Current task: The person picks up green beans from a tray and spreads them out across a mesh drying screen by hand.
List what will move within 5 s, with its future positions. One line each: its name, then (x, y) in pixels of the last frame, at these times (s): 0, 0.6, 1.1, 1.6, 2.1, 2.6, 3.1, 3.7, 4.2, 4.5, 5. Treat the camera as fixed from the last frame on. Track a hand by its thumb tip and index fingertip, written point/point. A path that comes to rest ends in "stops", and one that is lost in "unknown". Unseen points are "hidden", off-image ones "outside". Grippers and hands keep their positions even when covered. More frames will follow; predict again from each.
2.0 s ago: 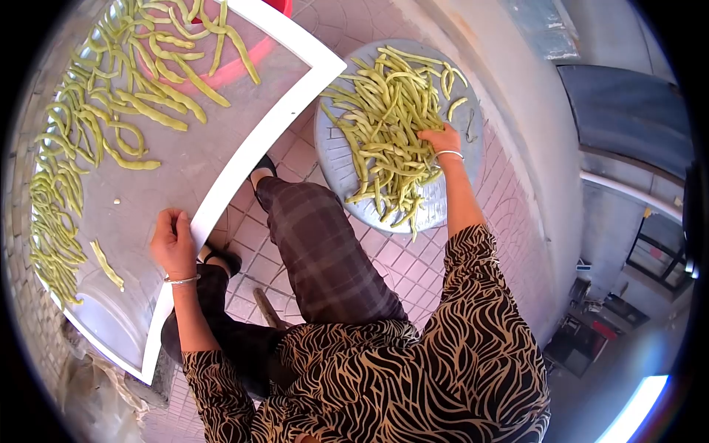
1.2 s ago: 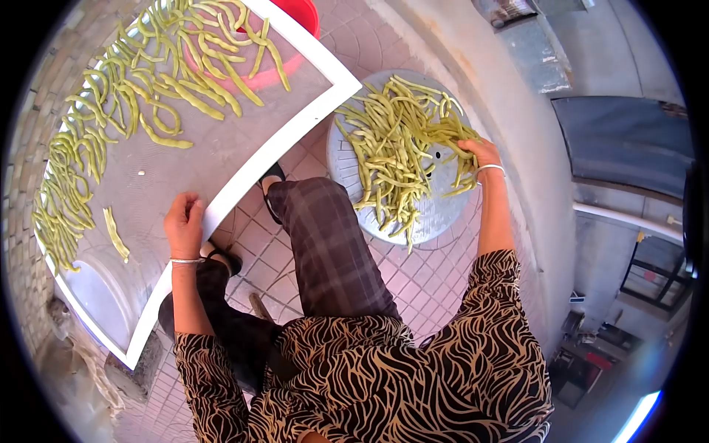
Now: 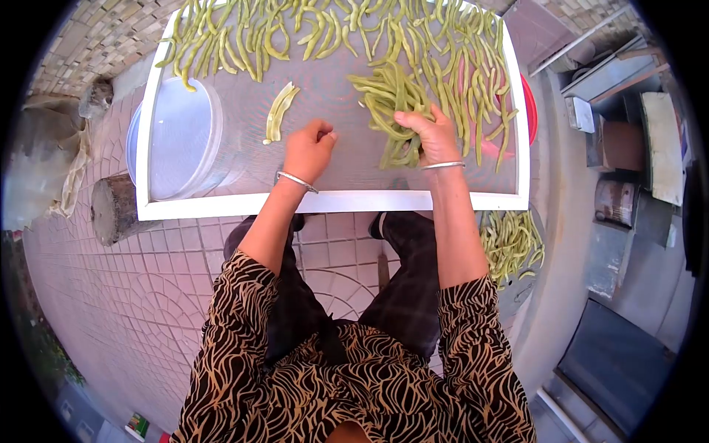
large handful of green beans: (395, 111) (373, 128) (373, 126) (375, 129) (373, 130) (377, 135) (379, 130) (381, 126) (384, 121) stops
left hand: (334, 136)/(329, 132) (357, 125)/(340, 128) (342, 112)/(339, 113) (323, 120)/(320, 111) (308, 134)/(304, 112) (288, 123)/(291, 101) (316, 120)/(312, 109) (321, 106)/(316, 96) (328, 97)/(317, 91) (314, 89)/(306, 88) (328, 94)/(323, 93)
right hand: (398, 116)/(403, 102) (380, 145)/(384, 134) (394, 137)/(395, 133) (407, 133)/(407, 137) (406, 139)/(411, 136) (409, 138)/(411, 142) (401, 135)/(409, 145) stops

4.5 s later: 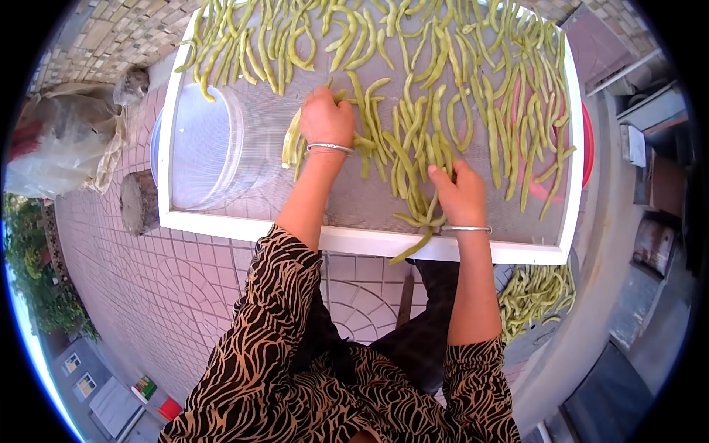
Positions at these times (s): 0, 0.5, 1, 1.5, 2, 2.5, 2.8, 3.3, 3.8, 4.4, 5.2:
short green bean: hidden hidden hidden hidden hidden (287, 108) (283, 90) (282, 73) (282, 73) hidden hidden
left hand: (341, 104)/(332, 102) (356, 111)/(351, 109) (352, 98)/(344, 98) (339, 103)/(332, 96) (297, 100)/(294, 97) (296, 102)/(290, 104) (284, 76)/(280, 78) (289, 115)/(283, 115) (324, 107)/(311, 103) (373, 116)/(365, 112) (379, 112)/(376, 100)

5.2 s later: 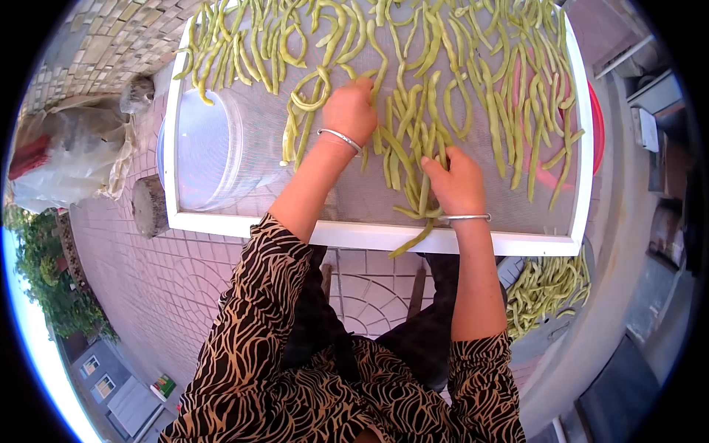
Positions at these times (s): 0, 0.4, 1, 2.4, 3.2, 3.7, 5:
large handful of green beans: (417, 144) (424, 147) (424, 152) (405, 135) stops
long pale green bean: hidden hidden (359, 157) (347, 142) stops
left hand: (371, 104)/(367, 92) (405, 124)/(397, 111) (355, 141)/(354, 135) (405, 205)/(411, 196) (390, 187)/(382, 177) (378, 169)/(374, 159) (372, 171)/(367, 162)
right hand: (428, 161)/(438, 167) (442, 159)/(441, 165) (449, 174)/(461, 166) (491, 168)/(497, 162) (473, 164)/(477, 161) (420, 161)/(421, 141) (443, 145)/(446, 133)

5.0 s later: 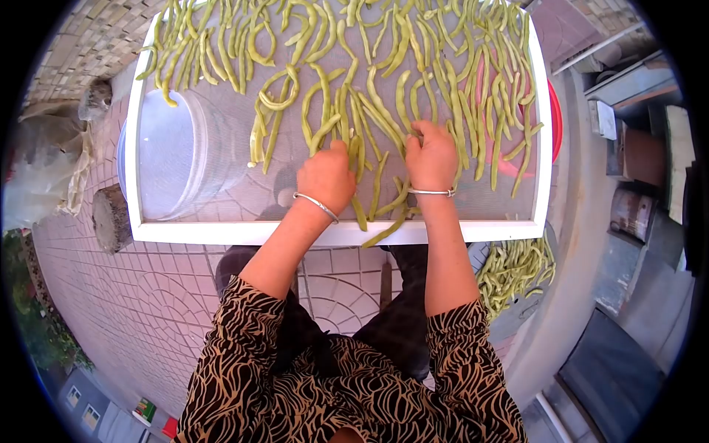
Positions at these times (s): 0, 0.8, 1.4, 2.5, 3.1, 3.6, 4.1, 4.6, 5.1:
small handful of green beans: hidden hidden hidden hidden (493, 300) (495, 303) (519, 318) (558, 276) (394, 156)
left hand: (342, 168)/(338, 160) (348, 169)/(340, 164) (350, 171)/(340, 164) (366, 161)/(362, 156) (368, 156)/(362, 150) (366, 156)/(361, 151) (366, 155)/(360, 151) (389, 165)/(386, 155) (411, 176)/(402, 146)
right hand: (412, 141)/(414, 129) (385, 149)/(399, 139) (394, 144)/(403, 139) (511, 172)/(508, 172) (472, 305)/(503, 300) (490, 303)/(503, 298) (527, 317)/(532, 315) (570, 275)/(577, 265) (403, 151)/(404, 134)

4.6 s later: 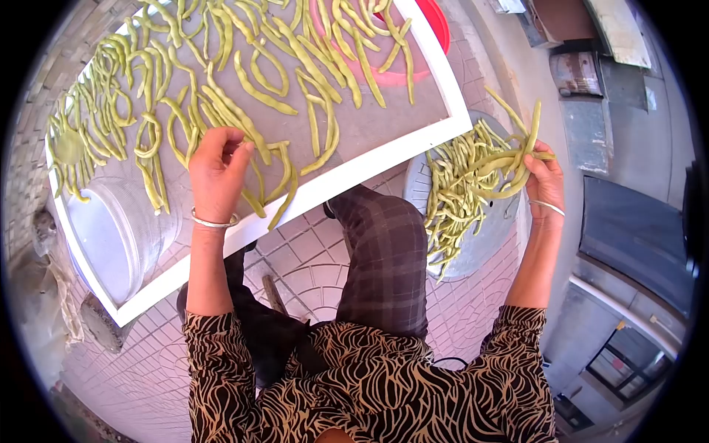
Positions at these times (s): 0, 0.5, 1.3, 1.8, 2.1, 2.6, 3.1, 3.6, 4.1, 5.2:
small handful of green beans: (512, 162) (237, 136) (185, 154) (178, 154) (192, 153) (187, 154) (188, 156) (185, 154) (199, 142) (170, 155)
slender green bean: hidden (186, 127) (213, 100) (222, 101) (201, 103) (201, 103) (201, 103) hidden hidden hidden
curved pale green bean: hidden hidden (196, 156) (190, 156) (204, 152) (266, 101) (243, 96) (233, 84) stops
straight green bean: hidden hidden hidden hidden hidden hidden hidden (106, 149) (123, 138) (95, 75)
left hand: (247, 146)/(240, 139) (252, 146)/(249, 121) (192, 148)/(192, 136) (183, 148)/(182, 138) (198, 146)/(195, 136) (190, 147)/(193, 140) (194, 146)/(194, 138) (192, 148)/(192, 138) (214, 148)/(203, 130) (161, 144)/(167, 139)
right hand: (526, 155)/(529, 140) (238, 127)/(240, 110) (248, 94)/(247, 88) (251, 115)/(251, 103) (215, 144)/(219, 140) (267, 82)/(274, 83) (255, 110)/(262, 98) (253, 120)/(263, 106) (202, 142)/(209, 135) (213, 36)/(214, 35)

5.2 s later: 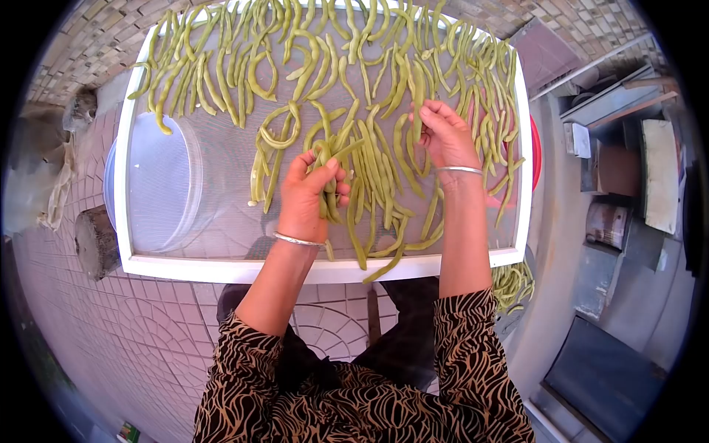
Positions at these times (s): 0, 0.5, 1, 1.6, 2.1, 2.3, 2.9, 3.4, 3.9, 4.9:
small handful of green beans: (329, 175) (295, 168) (287, 166) (276, 164) (262, 162) (249, 161) (249, 159) (260, 160) (275, 166) (270, 161)
straight green bean: (418, 97) (329, 78) (314, 69) (314, 69) hidden hidden hidden hidden hidden hidden
arched green bean: (347, 150) (309, 136) (300, 134) (289, 132) (271, 129) (286, 101) (294, 78) hidden hidden hidden
thin green bean: hidden hidden hidden hidden hidden hidden hidden (265, 154) (286, 157) (360, 84)
left hand: (330, 161)/(328, 156) (292, 148)/(292, 148) unknown
right hand: (424, 106)/(420, 102) (340, 95)/(343, 94) (341, 85)/(351, 81) (298, 137)/(295, 136) (288, 101)/(285, 108) (305, 65)/(303, 73) (288, 56)/(293, 61) (257, 133)/(260, 131) (297, 131)/(292, 130) (358, 98)/(366, 91)

